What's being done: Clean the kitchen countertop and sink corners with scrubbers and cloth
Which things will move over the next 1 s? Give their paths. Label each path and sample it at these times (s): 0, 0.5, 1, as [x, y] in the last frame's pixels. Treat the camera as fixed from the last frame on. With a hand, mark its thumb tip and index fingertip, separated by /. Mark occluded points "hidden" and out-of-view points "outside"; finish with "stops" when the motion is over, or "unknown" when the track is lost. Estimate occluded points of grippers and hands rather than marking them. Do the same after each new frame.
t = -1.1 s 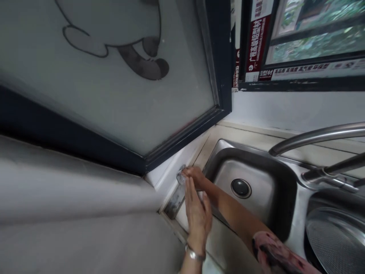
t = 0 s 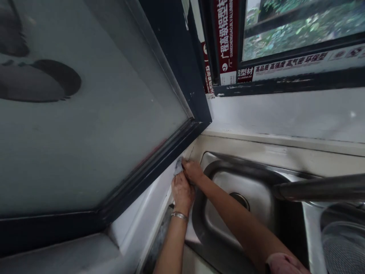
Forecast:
gray cleaning cloth: [179, 166] [186, 157] hidden
left hand: [187, 184]/[185, 173] [190, 170]/[189, 157] [191, 160]/[189, 148]
right hand: [182, 167]/[182, 162] [189, 153]/[189, 152] [191, 145]/[191, 145]

